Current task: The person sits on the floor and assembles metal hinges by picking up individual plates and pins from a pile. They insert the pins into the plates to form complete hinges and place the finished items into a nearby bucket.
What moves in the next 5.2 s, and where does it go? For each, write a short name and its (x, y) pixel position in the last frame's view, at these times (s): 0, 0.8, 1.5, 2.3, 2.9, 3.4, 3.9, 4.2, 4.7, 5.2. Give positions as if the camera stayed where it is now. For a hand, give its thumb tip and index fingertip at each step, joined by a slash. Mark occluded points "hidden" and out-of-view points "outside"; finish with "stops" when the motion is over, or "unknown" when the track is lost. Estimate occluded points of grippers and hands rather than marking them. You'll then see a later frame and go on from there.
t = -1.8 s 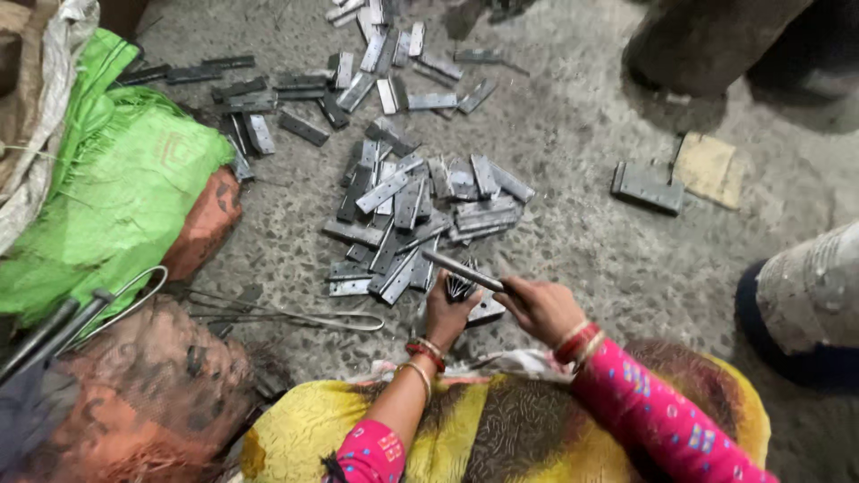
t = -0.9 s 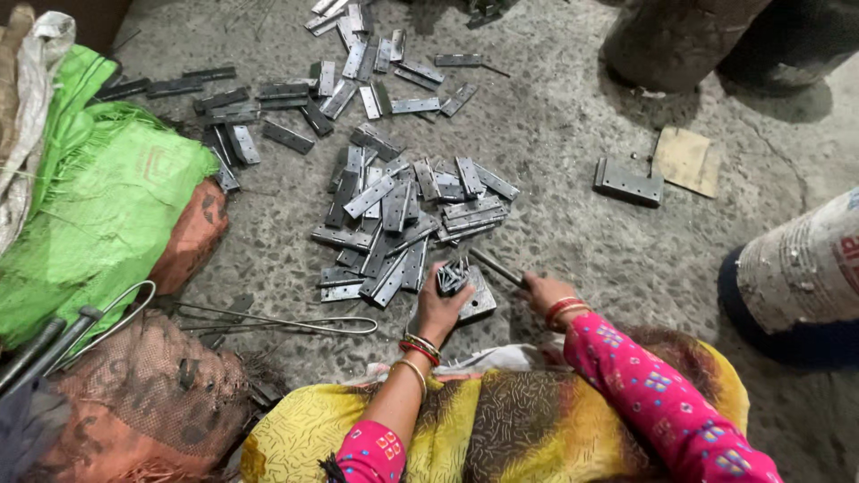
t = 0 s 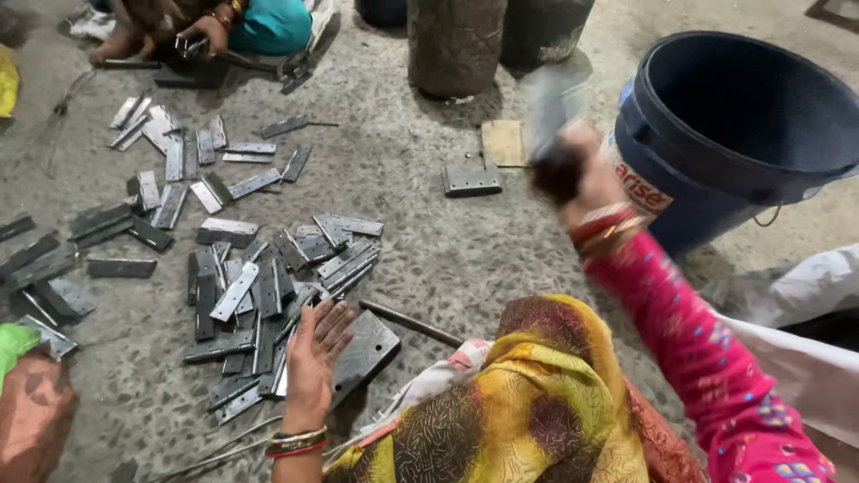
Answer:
stack of metal hinges: hidden hidden hidden (282, 363) (162, 404) (206, 394) (233, 384) (162, 412) stops
left hand: (303, 310)/(330, 302) (145, 387)/(154, 371) (148, 387)/(155, 369) (259, 358)/(268, 354) (136, 391)/(133, 373) (183, 370)/(183, 363) (172, 373)/(182, 356) (131, 403)/(124, 388) (120, 403)/(123, 387) (129, 394)/(131, 382)
right hand: (569, 136)/(551, 137) (326, 331)/(325, 319) (310, 349)/(319, 318) (307, 347)/(319, 349) (301, 339)/(324, 316) (306, 307)/(312, 293) (277, 355)/(269, 342) (304, 373)/(300, 363) (278, 338)/(274, 327) (276, 321)/(278, 316)

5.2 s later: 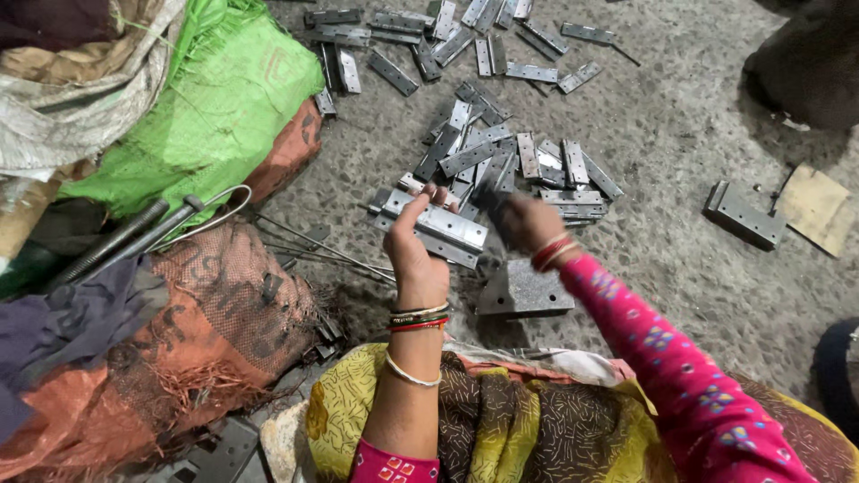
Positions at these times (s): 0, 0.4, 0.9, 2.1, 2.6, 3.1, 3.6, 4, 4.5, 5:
stack of metal hinges: (431, 225) (440, 225) (431, 225) (472, 234) (481, 233) (488, 239) (492, 242) (495, 252) (513, 250) (505, 242)
left hand: (422, 196)/(423, 187) (433, 193)/(439, 184) (430, 196)/(436, 191) (474, 206)/(479, 199) (487, 208)/(491, 203) (495, 216)/(500, 215) (497, 217)/(504, 217) (505, 224)/(510, 224) (510, 215)/(518, 223) (512, 228)/(514, 222)
right hand: (504, 213)/(506, 209) (505, 128)/(509, 132) (486, 186)/(514, 171) (584, 213)/(577, 197) (578, 228)/(579, 201) (578, 231)/(579, 196) (583, 242)/(589, 211) (584, 252)/(597, 238) (584, 226)/(585, 221) (569, 239)/(582, 221)

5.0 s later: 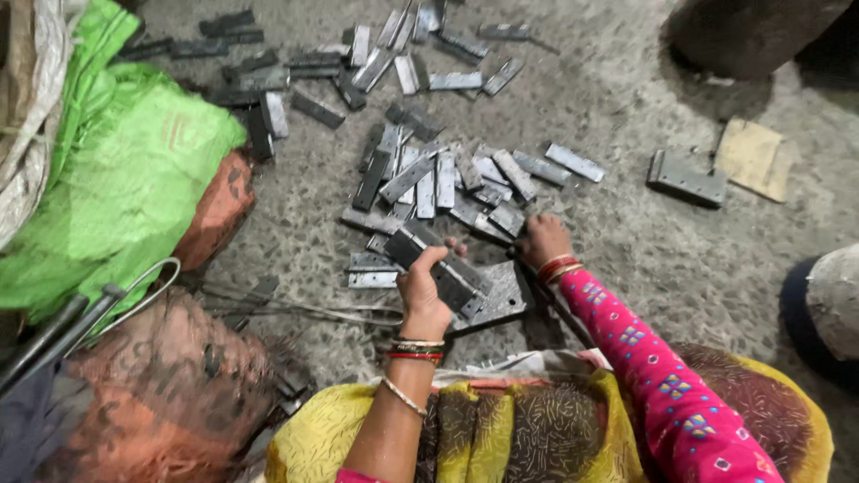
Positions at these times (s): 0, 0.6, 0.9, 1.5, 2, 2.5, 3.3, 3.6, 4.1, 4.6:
stack of metal hinges: (438, 267) (439, 277) (452, 269) (444, 267) (429, 268) (428, 269) (391, 267) (407, 276) (416, 271) (416, 270)
dark open metal hinge: hidden hidden hidden (529, 216) (521, 218) (497, 300) (490, 289) (488, 286) (492, 281) (497, 279)
left hand: (442, 252)/(443, 245) (428, 234)/(443, 240) (443, 242)/(458, 235) (412, 244)/(445, 229) (415, 246)/(438, 236) (412, 246)/(436, 239) (370, 238)/(392, 227) (389, 243)/(412, 233) (400, 244)/(423, 239) (394, 243)/(420, 241)
right hand: (518, 241)/(527, 221) (523, 198)/(533, 195) (527, 203)/(531, 204) (539, 234)/(544, 232) (531, 245)/(532, 234) (505, 293)/(498, 271) (516, 291)/(510, 258) (504, 325)/(488, 292) (486, 327)/(493, 297) (515, 282)/(523, 276)

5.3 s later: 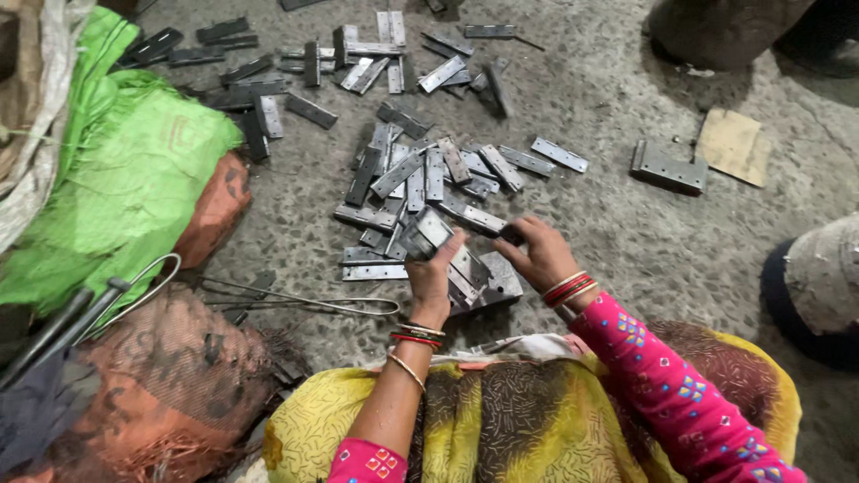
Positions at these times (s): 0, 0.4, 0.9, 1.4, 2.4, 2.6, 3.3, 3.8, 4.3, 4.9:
metal rod: hidden (531, 273) (560, 177) (566, 212) (506, 244) (488, 260) (537, 232) hidden hidden hidden
stack of metal hinges: (446, 255) (472, 267) (477, 266) (476, 267) (480, 272) (473, 271) (479, 262) (503, 270) (499, 281) (537, 264)
left hand: (458, 236)/(453, 228) (496, 276)/(471, 251) (495, 281)/(474, 255) (492, 283)/(475, 256) (494, 285)/(478, 262) (495, 283)/(477, 258) (493, 280)/(477, 256) (501, 266)/(511, 260) (495, 255)/(524, 257) (489, 249)/(521, 247)
right hand: (499, 247)/(509, 237) (547, 298)/(553, 291) (564, 227)/(564, 219) (545, 264)/(548, 241) (525, 283)/(528, 271) (520, 286)/(522, 274) (547, 259)/(556, 254) (524, 286)/(513, 279) (541, 330)/(508, 294) (581, 284)/(547, 279)

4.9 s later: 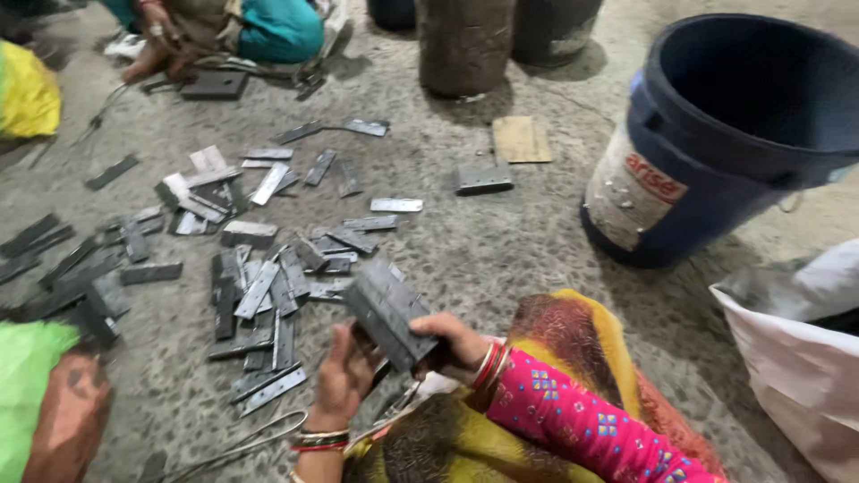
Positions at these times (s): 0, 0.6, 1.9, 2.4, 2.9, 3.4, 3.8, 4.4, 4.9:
stack of metal hinges: (392, 315) (721, 123) hidden hidden hidden hidden hidden hidden hidden
stack of metal hinges: hidden hidden (238, 385) (178, 413) (192, 410) (160, 402) (158, 427) (187, 408) (208, 399)
left hand: (338, 324)/(376, 306) (297, 319)/(314, 309) (218, 359)/(229, 348) (145, 398)/(168, 383) (156, 385)/(169, 379) (113, 404)/(119, 378) (111, 418)/(123, 399) (160, 392)/(164, 380) (183, 379)/(189, 369)
right hand: (420, 320)/(400, 326) (587, 137)/(573, 144) (282, 313)/(299, 317) (314, 326)/(330, 317) (250, 303)/(253, 296) (248, 345)/(246, 333) (270, 347)/(275, 336) (328, 310)/(330, 292) (354, 332)/(364, 337)

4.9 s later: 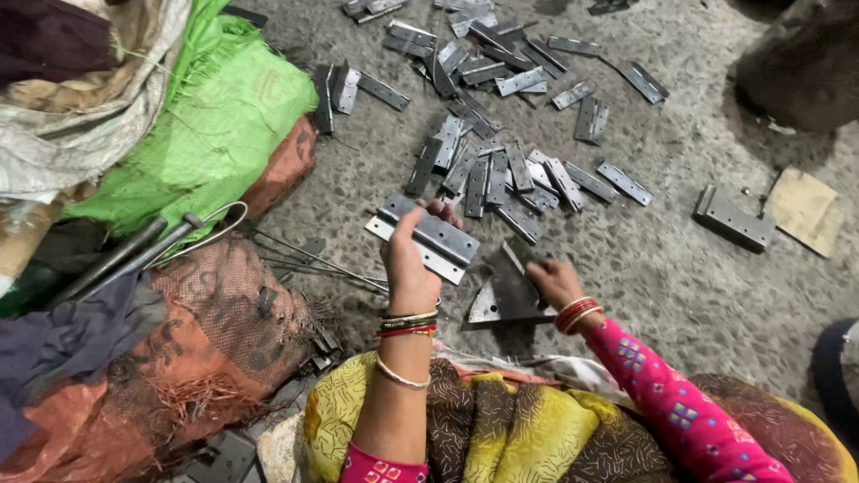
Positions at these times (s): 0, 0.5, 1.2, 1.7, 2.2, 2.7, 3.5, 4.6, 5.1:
stack of metal hinges: (423, 237) (400, 230) (401, 228) (419, 230) (421, 224) (433, 247) (452, 242) (480, 234) (553, 271)
left hand: (416, 208)/(422, 202) (399, 198)/(408, 195) (392, 196)/(400, 192) (415, 203)/(425, 196) (418, 205)/(423, 194) (439, 224)/(447, 211) (456, 208)/(465, 207) (480, 205)/(487, 204) (571, 284)/(552, 254)
right hand: (527, 260)/(528, 270) (463, 207)/(466, 205) (471, 194)/(475, 188) (487, 167)/(494, 167) (500, 188)/(513, 187) (530, 296)/(544, 289) (500, 230)/(500, 210) (540, 199)/(543, 205) (588, 328)/(601, 320)

